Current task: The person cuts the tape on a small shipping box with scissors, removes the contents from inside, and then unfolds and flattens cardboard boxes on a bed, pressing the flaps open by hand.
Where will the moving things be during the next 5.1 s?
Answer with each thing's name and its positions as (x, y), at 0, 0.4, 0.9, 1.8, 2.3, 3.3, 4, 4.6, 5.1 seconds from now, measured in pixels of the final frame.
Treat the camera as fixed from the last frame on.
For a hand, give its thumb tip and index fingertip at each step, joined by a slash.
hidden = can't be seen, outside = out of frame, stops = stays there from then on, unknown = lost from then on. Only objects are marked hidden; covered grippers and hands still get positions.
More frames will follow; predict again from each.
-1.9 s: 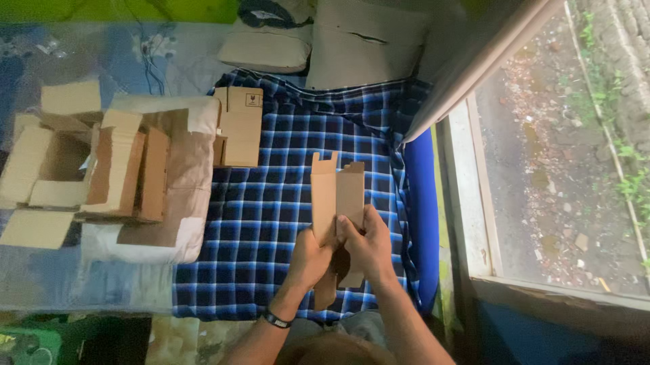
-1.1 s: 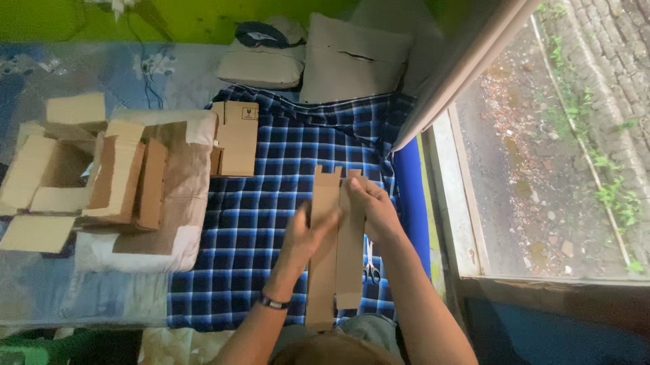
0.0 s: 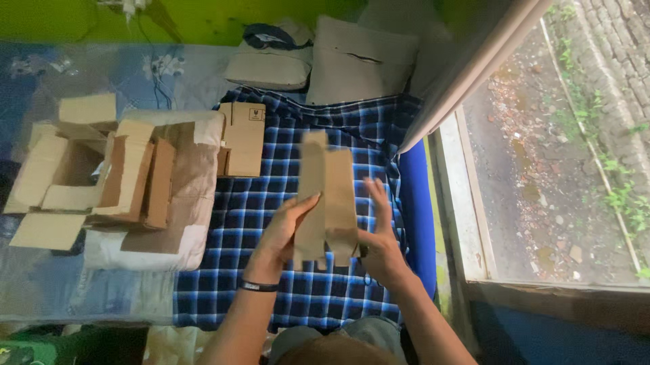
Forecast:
narrow brown cardboard carton: (326, 201) (341, 221) (346, 255) (355, 278) (351, 279) (349, 285) (357, 257) (352, 238) (349, 239)
left hand: (314, 193)/(329, 194) (335, 235)/(340, 231) (335, 204)/(338, 196) (351, 237)/(351, 223) (350, 240)/(352, 230) (351, 238)/(352, 233) (359, 248)/(337, 194) (366, 259)/(345, 205) (358, 259)/(340, 206)
right hand: (343, 243)/(336, 232) (359, 185)/(357, 174) (353, 209)/(360, 195) (371, 204)/(366, 203) (368, 212)/(368, 198) (358, 215)/(362, 203) (369, 200)/(372, 192) (378, 194)/(378, 182) (371, 207)/(360, 194)

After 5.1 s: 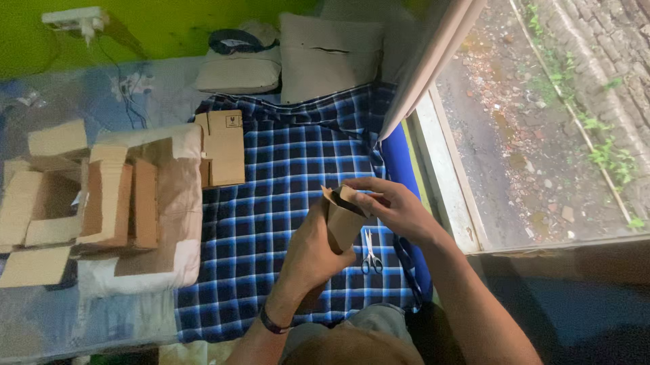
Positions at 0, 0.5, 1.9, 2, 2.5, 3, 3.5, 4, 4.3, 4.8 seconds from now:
narrow brown cardboard carton: (340, 231) (337, 238) (339, 239) (336, 239) (338, 239) (320, 228) (331, 222) (342, 224) (344, 230) (343, 253)
left hand: (352, 250)/(328, 199) (352, 257)/(328, 209) (339, 262)/(334, 209) (337, 263)/(330, 206) (339, 264)/(333, 207) (342, 239)/(313, 191) (349, 238)/(318, 185) (357, 244)/(331, 205) (336, 241)/(333, 215) (335, 223)/(341, 212)
right hand: (357, 197)/(346, 185) (348, 210)/(345, 204) (344, 225)/(340, 214) (340, 225)/(340, 216) (343, 218)/(340, 213) (343, 223)/(335, 199) (334, 242)/(335, 199) (341, 250)/(367, 193) (348, 237)/(356, 208) (358, 198)/(347, 203)

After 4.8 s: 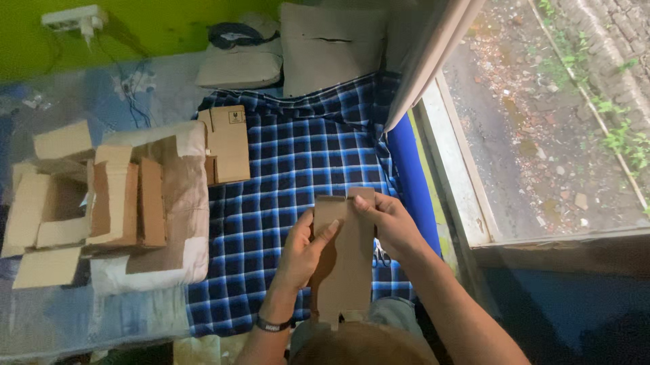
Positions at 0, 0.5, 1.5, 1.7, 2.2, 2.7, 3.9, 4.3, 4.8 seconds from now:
narrow brown cardboard carton: (343, 253) (328, 223) (310, 198) (310, 199) (307, 196) (308, 187) (311, 198) (318, 194) (320, 184)
left hand: (335, 224)/(340, 212) (310, 186)/(311, 179) (292, 176)/(321, 182) (295, 178)/(322, 181) (285, 181)/(315, 163) (299, 187)/(324, 168) (297, 187)/(324, 188) (309, 192)/(330, 190) (319, 198)/(323, 192)
right hand: (358, 198)/(347, 203) (346, 209)/(341, 208) (356, 223)/(349, 214) (352, 225)/(343, 217) (336, 243)/(334, 219) (335, 237)/(335, 210) (338, 227)/(344, 212) (348, 211)/(347, 210) (340, 213)/(337, 211)

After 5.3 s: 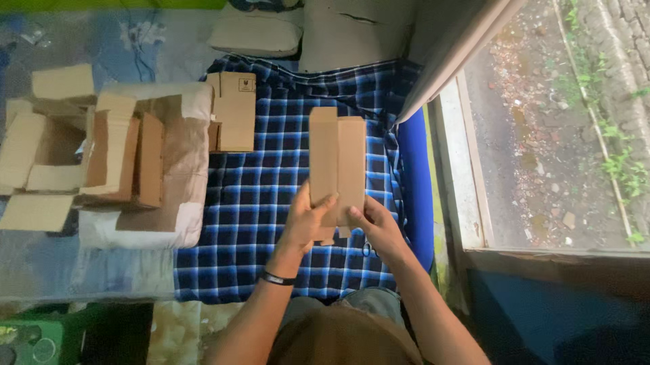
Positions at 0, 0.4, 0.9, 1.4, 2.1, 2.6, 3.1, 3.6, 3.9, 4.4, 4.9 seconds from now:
narrow brown cardboard carton: (337, 172) (339, 167) (284, 126) (230, 94) (238, 100) (245, 115) (238, 103) (219, 105) stops
left hand: (335, 195)/(331, 176) (341, 195)/(330, 182) (283, 160)/(272, 148) (237, 135)/(233, 126) (249, 133)/(246, 133) (232, 140)/(226, 144) (238, 150)/(232, 152) (234, 159)/(230, 155) (224, 179)/(222, 178) (47, 150)/(43, 150) (81, 160)/(70, 162)
right hand: (350, 207)/(343, 200) (353, 208)/(350, 209) (293, 161)/(292, 163) (250, 137)/(258, 134) (266, 135)/(265, 137) (264, 138)/(266, 138) (250, 129)/(254, 131) (258, 142)/(263, 142) (246, 163)/(246, 162) (102, 130)/(101, 130) (95, 133)/(90, 130)

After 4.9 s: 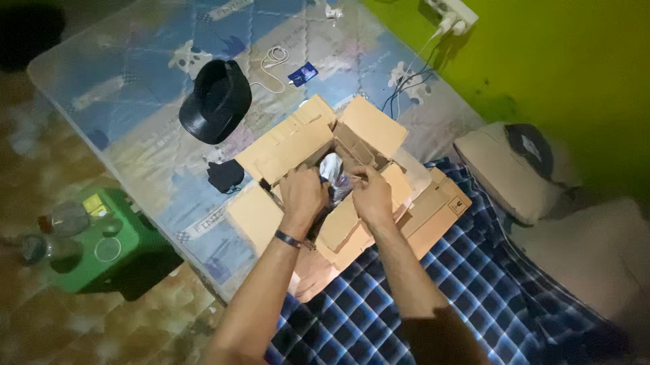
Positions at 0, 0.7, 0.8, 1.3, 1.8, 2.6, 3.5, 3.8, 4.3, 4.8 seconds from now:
black wrapper with white shipping label: (330, 170) (313, 174) (309, 176) (357, 229) (277, 305) (299, 313) (284, 326) stops
clear and blue plastic wrapper: (343, 187) (342, 202) (341, 191) (379, 227) (280, 302) (298, 307) (330, 300) stops
crumpled black plastic wad: hidden hidden hidden hidden hidden hidden hidden (327, 197) (312, 206) (316, 175)
crumpled white paper scrap: hidden hidden hidden (325, 195) (325, 195) (325, 195) hidden hidden (320, 179) (338, 181)
left hand: (326, 187)/(316, 178) (307, 201)/(306, 198) (305, 202)/(302, 198) (348, 268)/(342, 230) (280, 317)/(281, 310) (306, 310)/(296, 303) (320, 184)/(317, 177) (321, 182)/(318, 178) (296, 191)/(289, 187) (303, 202)/(298, 181)
right hand: (356, 180)/(353, 171) (348, 187)/(347, 185) (345, 186)/(349, 180) (392, 225)/(375, 213) (293, 301)/(297, 281) (329, 318)/(329, 314) (332, 198)/(327, 188) (341, 208)/(321, 185) (326, 221)/(314, 192) (327, 186)/(327, 173)

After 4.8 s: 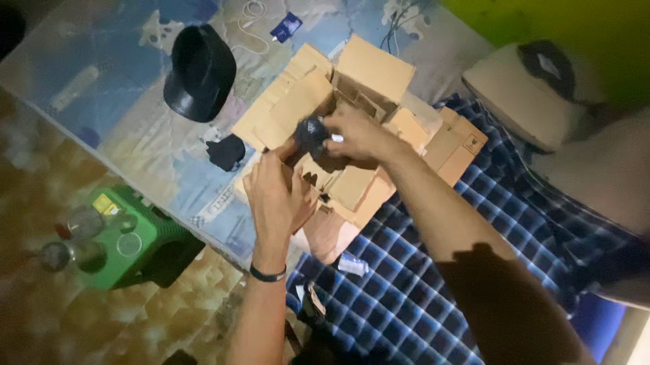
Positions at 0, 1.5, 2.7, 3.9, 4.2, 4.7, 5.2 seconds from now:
shipping box with red fragile tape: (331, 137) (331, 137) (336, 164) outside (539, 360) outside outside
crumpled black plastic wad: (312, 136) (379, 224) stops
crumpled white paper scrap: (336, 138) (337, 269) (338, 281) stops
left hand: (299, 169)/(288, 146) (340, 268)/(336, 262) (305, 213)/(315, 202) outside/(524, 330) outside/(546, 340) outside/(554, 351) outside/(538, 342)
right hand: (325, 146)/(323, 131) (391, 252)/(389, 244) (415, 200)/(419, 186) outside outside outside outside

